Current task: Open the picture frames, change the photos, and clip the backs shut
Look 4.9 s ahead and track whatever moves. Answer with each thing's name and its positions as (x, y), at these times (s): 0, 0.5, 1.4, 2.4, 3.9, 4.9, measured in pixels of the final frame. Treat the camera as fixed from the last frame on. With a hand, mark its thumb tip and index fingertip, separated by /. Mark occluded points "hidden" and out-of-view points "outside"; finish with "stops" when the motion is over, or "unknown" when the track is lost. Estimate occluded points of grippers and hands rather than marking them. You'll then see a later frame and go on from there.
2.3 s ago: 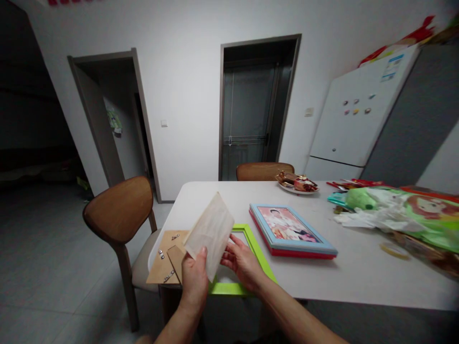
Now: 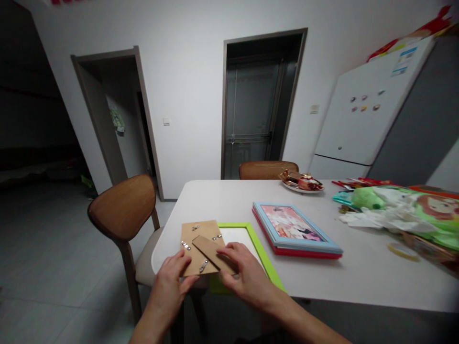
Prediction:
lime green picture frame: (244, 256) (244, 256) (235, 255) (234, 258) (236, 269) (240, 238)
brown backing board with stand: (202, 247) (237, 253) (235, 254) (231, 251) (234, 268) (240, 235)
left hand: (192, 274)/(191, 259) (230, 277)/(231, 276) (231, 294)/(231, 270) (226, 299)/(226, 270) (222, 315)/(223, 281) (234, 274)/(235, 262)
right hand: (224, 272)/(215, 254) (260, 276)/(251, 262) (250, 252)/(251, 255) (228, 263)/(223, 260) (224, 234)/(227, 236) (252, 244)/(248, 246)

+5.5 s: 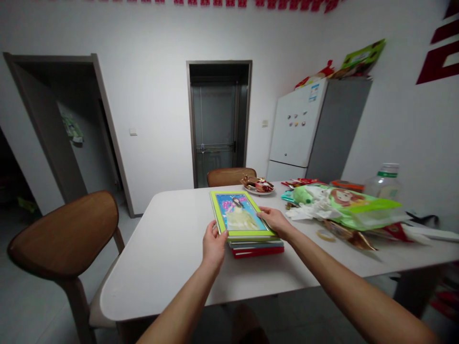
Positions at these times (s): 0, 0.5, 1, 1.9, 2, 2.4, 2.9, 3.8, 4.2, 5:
lime green picture frame: (240, 214) (243, 223) (195, 216) (176, 218) (176, 218) (176, 218) (189, 224) (199, 290) (205, 284) (201, 285)
photo of a girl in a yellow dress: (240, 214) (242, 222) (196, 215) (180, 217) (180, 217) (180, 217) (190, 222) hidden hidden hidden
light blue picture frame: (255, 245) (255, 247) (197, 235) hidden hidden hidden (193, 220) stops
red picture frame: (257, 252) (257, 255) (200, 241) (183, 245) stops
left hand: (226, 228)/(219, 218) (232, 241)/(228, 233) (181, 227)/(179, 224) (184, 229)/(171, 201) (178, 220)/(177, 207) (163, 215)/(178, 239) (180, 242)/(185, 246) (205, 339)/(219, 308) (215, 329)/(226, 306) outside/(193, 302)
right hand: (256, 215)/(253, 209) (263, 227)/(256, 229) (213, 220)/(212, 216) (189, 232)/(189, 201) (196, 218)/(188, 209) (195, 211)/(193, 237) (193, 248)/(188, 241) (220, 270)/(210, 260) (226, 270)/(220, 254) (198, 274)/(194, 272)

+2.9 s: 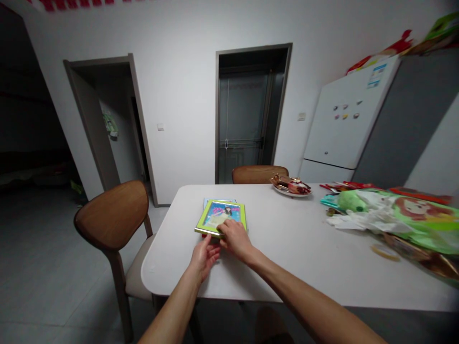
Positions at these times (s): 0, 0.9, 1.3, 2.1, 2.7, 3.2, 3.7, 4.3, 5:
lime green picture frame: (222, 217) (236, 282) (238, 278) (235, 277) (234, 277) (235, 277) (236, 277) (241, 284) (239, 277)
photo of a girl in a yellow dress: (222, 215) hidden hidden hidden hidden hidden hidden hidden (238, 275)
brown backing board with stand: hidden (237, 281) (237, 278) (228, 276) (226, 279) (231, 279) (231, 274) (231, 268) (179, 271)
left hand: (212, 233)/(216, 238) (240, 329)/(255, 303) (249, 322)/(260, 303) (226, 332)/(226, 292) (224, 332)/(226, 292) (225, 333)/(225, 292) (225, 333)/(225, 292) (220, 294)/(216, 269) (163, 270)/(161, 260)
right hand: (223, 241)/(218, 233) (255, 266)/(242, 255) (257, 268)/(250, 251) (229, 267)/(224, 263) (216, 261)/(217, 263) (226, 249)/(221, 244) (237, 299)/(231, 296) (238, 276)/(230, 260) (262, 269)/(256, 252)

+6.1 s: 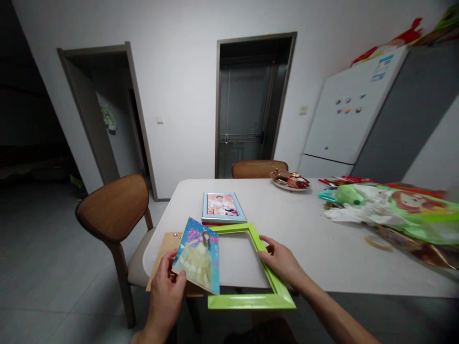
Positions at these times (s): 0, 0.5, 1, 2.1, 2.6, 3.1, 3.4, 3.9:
photo of a girl in a yellow dress: (199, 254) (204, 262) (207, 262) (247, 265) (243, 261) stops
brown backing board with stand: (166, 252) (166, 252) (166, 252) (166, 252) (166, 252) (166, 252) (177, 258) (176, 256)
left hand: (182, 268)/(179, 252) (185, 285)/(184, 274) (201, 301)/(204, 270) (222, 283)/(219, 263) (228, 299)/(227, 275) (239, 301)/(240, 281) (185, 299)/(188, 267) (165, 283)/(171, 263)
right hand: (262, 251)/(259, 236) (263, 255)/(259, 245) (228, 259)/(223, 240) (259, 254)/(247, 236) (258, 248)/(248, 237) (252, 256)/(248, 246) (242, 259)/(237, 248) (186, 283)/(181, 260)

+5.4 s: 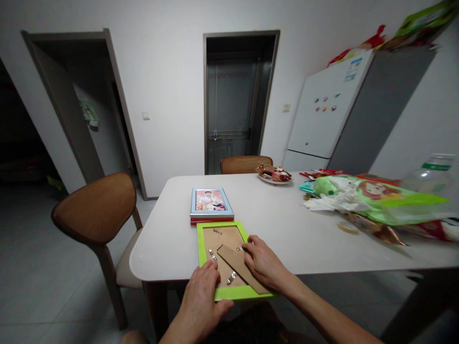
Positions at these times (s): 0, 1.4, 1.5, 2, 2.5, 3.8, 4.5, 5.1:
lime green picture frame: (229, 257) (227, 256) (227, 257) (228, 259) (230, 260) (195, 247) (268, 255) (278, 231)
photo of a girl in a yellow dress: hidden hidden hidden hidden hidden (196, 244) (267, 254) (278, 230)
brown backing board with stand: (229, 256) (222, 248) (223, 248) (225, 259) (228, 258) hidden hidden hidden
left hand: (227, 305)/(220, 273) (224, 304)/(220, 270) (224, 303)/(220, 271) (223, 308)/(218, 271) (217, 310)/(218, 271) (188, 260)/(172, 236) (257, 283)/(240, 251) (265, 257)/(266, 247)
right hand: (247, 252)/(241, 251) (214, 262)/(213, 265) (214, 263)/(212, 265) (216, 228)/(219, 231) (223, 225)/(226, 230) (207, 263)/(204, 240) (291, 261)/(284, 249) (303, 233)/(292, 225)

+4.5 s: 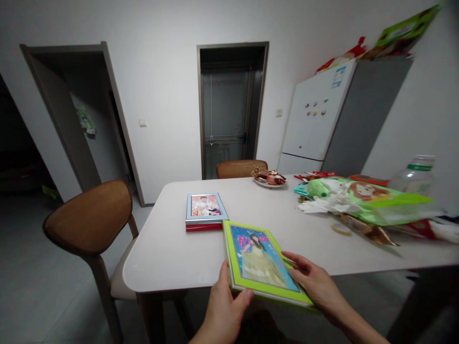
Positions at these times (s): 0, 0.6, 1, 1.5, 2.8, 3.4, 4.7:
lime green picture frame: (262, 262) (273, 236) stops
photo of a girl in a yellow dress: (261, 260) (273, 235) stops
light blue picture frame: (206, 206) (206, 206) (206, 207) (200, 221) (216, 268) (212, 266) (212, 266)
left hand: (250, 291)/(234, 258) (260, 264)/(261, 253) (216, 233)/(211, 227) (195, 230)/(195, 225) (206, 316)/(210, 299) (206, 315)/(209, 293) (207, 314)/(208, 288)
right hand: (285, 267)/(278, 255) (297, 237)/(287, 229) (229, 223)/(223, 215) (204, 249)/(200, 236) (235, 260)/(229, 249) (208, 263)/(204, 261) (218, 281)/(202, 270)

